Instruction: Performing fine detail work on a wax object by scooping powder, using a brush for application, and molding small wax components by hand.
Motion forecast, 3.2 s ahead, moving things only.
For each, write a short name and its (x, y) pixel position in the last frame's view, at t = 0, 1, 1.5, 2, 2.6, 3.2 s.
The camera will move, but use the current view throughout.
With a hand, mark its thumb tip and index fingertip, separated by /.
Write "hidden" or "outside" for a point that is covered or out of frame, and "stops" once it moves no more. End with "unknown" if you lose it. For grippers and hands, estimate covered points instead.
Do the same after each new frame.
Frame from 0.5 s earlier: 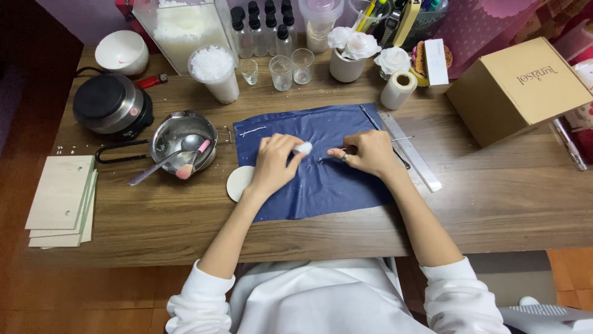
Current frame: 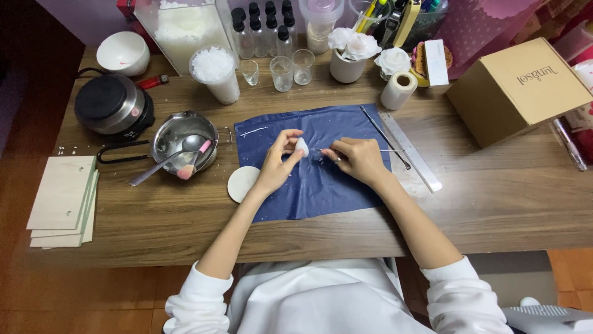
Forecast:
thin metal sculpting tool: (357, 150) (332, 165) stops
left hand: (303, 150)/(302, 133) (314, 158)/(306, 150) (316, 162)/(306, 152) (316, 163)/(305, 153) (314, 162)/(305, 155) (315, 164)/(305, 162)
right hand: (324, 150)/(336, 155) (316, 161)/(314, 162) (317, 163)/(308, 157) (315, 163)/(321, 179) (316, 163)/(330, 177) (314, 167)/(333, 177)

